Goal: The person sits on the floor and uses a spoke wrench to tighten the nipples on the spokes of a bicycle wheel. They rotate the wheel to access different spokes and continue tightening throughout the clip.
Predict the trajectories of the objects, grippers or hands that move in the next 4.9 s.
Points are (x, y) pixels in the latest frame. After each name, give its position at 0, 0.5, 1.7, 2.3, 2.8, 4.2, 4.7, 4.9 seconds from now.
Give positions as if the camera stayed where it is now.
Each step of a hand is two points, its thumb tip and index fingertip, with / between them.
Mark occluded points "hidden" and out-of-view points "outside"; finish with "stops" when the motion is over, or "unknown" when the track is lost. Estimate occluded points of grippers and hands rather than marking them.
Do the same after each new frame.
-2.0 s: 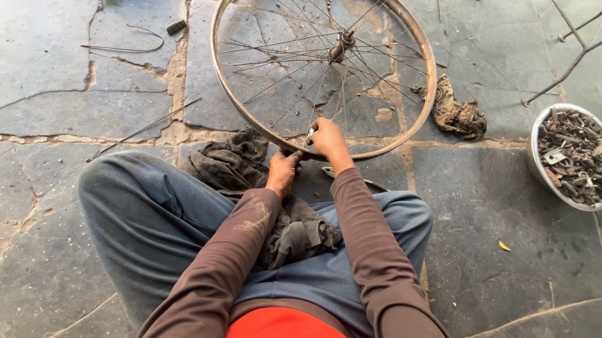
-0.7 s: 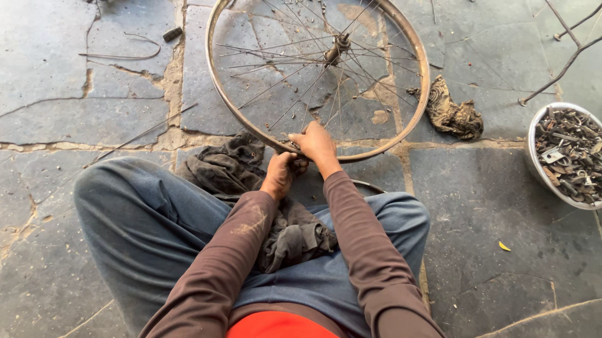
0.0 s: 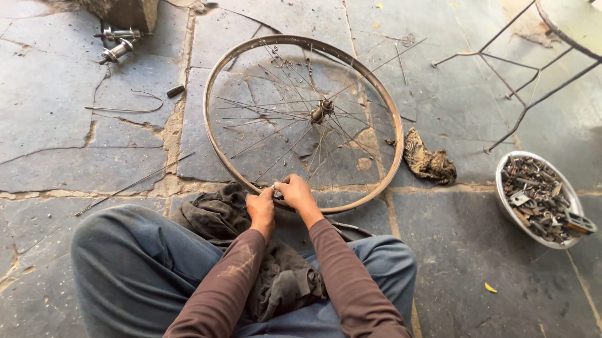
left hand: (271, 187)/(269, 188) (274, 189)/(269, 190) (264, 180)/(258, 183) (272, 177)/(263, 182) (278, 184)/(273, 186) (279, 186)/(276, 191) (278, 187)/(269, 192) (277, 185)/(268, 191)
right hand: (275, 181)/(283, 183) (277, 183)/(287, 189) (283, 188)/(270, 177) (282, 189)/(285, 183) (282, 185)/(285, 184) (286, 180)/(287, 178) (292, 188)/(291, 179) (291, 186)/(290, 176)

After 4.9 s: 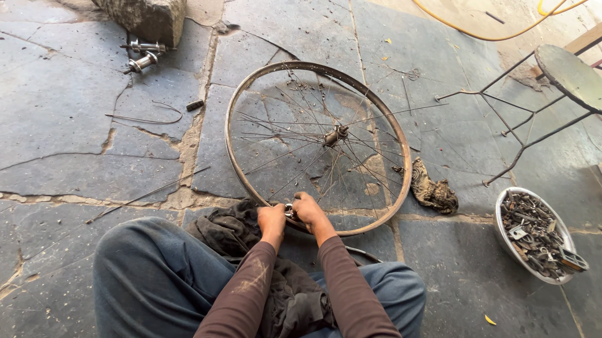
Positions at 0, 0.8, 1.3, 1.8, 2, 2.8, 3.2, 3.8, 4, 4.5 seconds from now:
rusty spoked bicycle wheel: (319, 146) (317, 145) (317, 146) (316, 145) (317, 145) (321, 164) (325, 169) stops
round silver spoke wrench: (290, 210) (287, 213) (288, 206) (285, 205) (286, 206) (265, 205) (262, 207) (267, 209) (266, 209) (267, 215)
left hand: (281, 203)/(270, 208) (283, 204)/(271, 205) (282, 202)/(273, 206) (279, 199)/(272, 203) (280, 198)/(267, 201) (259, 192)/(260, 199) (255, 196)/(247, 201) (266, 207)/(252, 209) (264, 207)/(249, 209) (261, 208)/(252, 210)
right hand: (294, 205)/(293, 195) (292, 202)/(299, 195) (291, 201)/(302, 185) (286, 199)/(289, 192) (287, 205)/(286, 197) (273, 202)/(266, 195) (269, 207)/(268, 206) (269, 212)/(269, 209) (269, 211)/(269, 208) (268, 205)/(281, 200)

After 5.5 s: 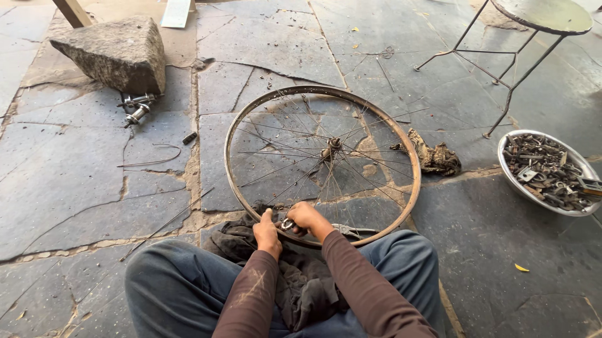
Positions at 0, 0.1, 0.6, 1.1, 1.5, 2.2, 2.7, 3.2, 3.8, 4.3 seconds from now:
rusty spoked bicycle wheel: (324, 164) (323, 164) (318, 154) (313, 148) (309, 134) (314, 140) (315, 140) (320, 144) stops
round silver spoke wrench: (287, 223) (292, 221) (314, 229) (307, 255) (322, 237) (321, 249) (325, 228) (334, 216) (315, 220) (317, 222)
left hand: (266, 205)/(267, 212) (268, 204)/(268, 211) (260, 191)/(257, 194) (248, 182)/(249, 181) (268, 197)/(258, 181) (290, 215)/(283, 209) (294, 211)/(286, 205) (301, 221)/(302, 222) (309, 229)/(310, 229) (315, 229)/(312, 228)
right hand: (287, 214)/(284, 218) (292, 211)/(288, 215) (312, 219)/(304, 219) (304, 245)/(306, 241) (318, 226)/(318, 223) (318, 240)/(317, 238) (324, 224)/(321, 220) (333, 210)/(331, 207) (315, 210)/(312, 213) (312, 212)/(315, 218)

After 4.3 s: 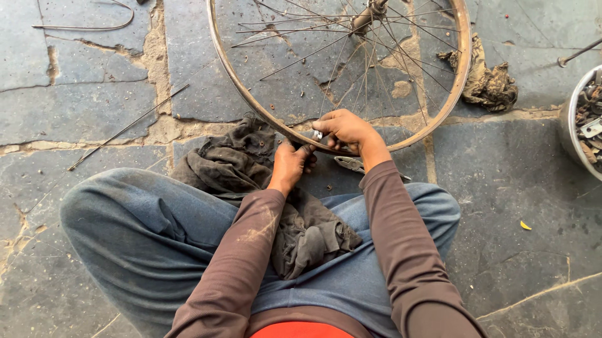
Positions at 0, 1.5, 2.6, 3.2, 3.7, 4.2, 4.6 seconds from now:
round silver spoke wrench: (317, 135) (307, 129) (300, 126) (302, 127) (311, 123) (310, 122) (320, 114)
left hand: (312, 143)/(309, 141) (297, 131)/(307, 128) (290, 122)/(294, 121) (291, 117)/(293, 116) (297, 101)/(287, 119) (293, 98)/(290, 115) (296, 99)/(298, 112)
right hand: (312, 124)/(315, 130) (303, 115)/(318, 111) (306, 123)/(309, 100) (305, 125)/(302, 106) (305, 111)/(313, 102) (300, 105)/(309, 105) (324, 99)/(322, 100)

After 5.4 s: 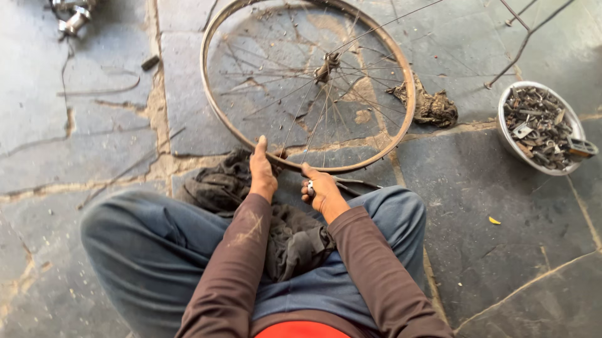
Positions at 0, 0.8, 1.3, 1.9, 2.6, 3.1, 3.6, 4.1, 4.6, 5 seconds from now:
rusty spoked bicycle wheel: (309, 80) (306, 80) (298, 69) (287, 67) (285, 62) (283, 61) (284, 57) (291, 62) (283, 72) (278, 72)
round silver spoke wrench: (309, 188) (296, 178) (312, 169) (333, 158) (290, 170) (320, 165) (319, 158) (324, 169) (306, 182) (311, 197)
left hand: (261, 135)/(269, 142) (287, 152)/(278, 151) (284, 159)/(277, 151) (259, 153)/(246, 138) (260, 141)/(268, 146) (244, 133)/(257, 135) (234, 128)/(246, 124) (231, 127)/(256, 125) (294, 142)/(313, 148) (295, 142)/(308, 152)
right hand: (304, 163)/(304, 173) (298, 161)/(296, 169) (298, 150)/(297, 161) (340, 138)/(334, 147) (278, 150)/(273, 152) (323, 145)/(319, 153) (324, 135)/(318, 146) (322, 148)/(320, 161) (300, 164)/(299, 177) (305, 175)/(303, 189)

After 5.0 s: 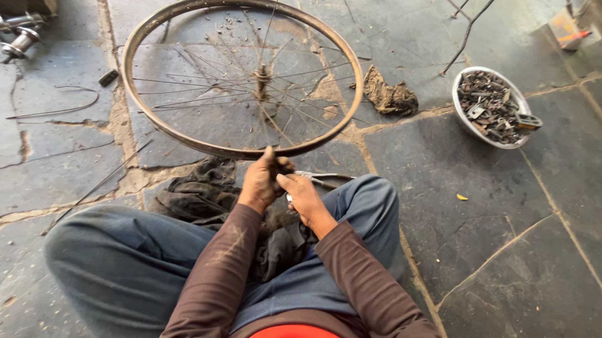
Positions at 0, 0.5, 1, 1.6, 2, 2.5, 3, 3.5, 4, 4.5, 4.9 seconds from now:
rusty spoked bicycle wheel: (243, 77) (229, 78) (234, 80) (236, 87) (235, 86) (234, 82) stops
round silver spoke wrench: (290, 197) (304, 177) (300, 173) (293, 169) (296, 177) (293, 180) (295, 171) (293, 174) (296, 173) (297, 173) (303, 169)
left hand: (268, 144)/(282, 153) (235, 139)/(248, 143) (252, 143)/(277, 152) (251, 151)/(267, 154) (248, 153)/(262, 152) (245, 150)/(261, 149) (247, 150)/(263, 149) (247, 150)/(262, 149) (248, 151)/(262, 151) (249, 151)/(264, 150) (271, 159)/(296, 161)
right hand: (281, 176)/(281, 190) (311, 170)/(309, 166) (304, 172)/(302, 162) (301, 165)/(295, 164) (300, 176)/(297, 171) (296, 175)/(291, 175) (298, 175)/(295, 164) (296, 172)/(290, 166) (297, 176)/(296, 167) (298, 177)/(299, 169) (304, 173)/(305, 166)

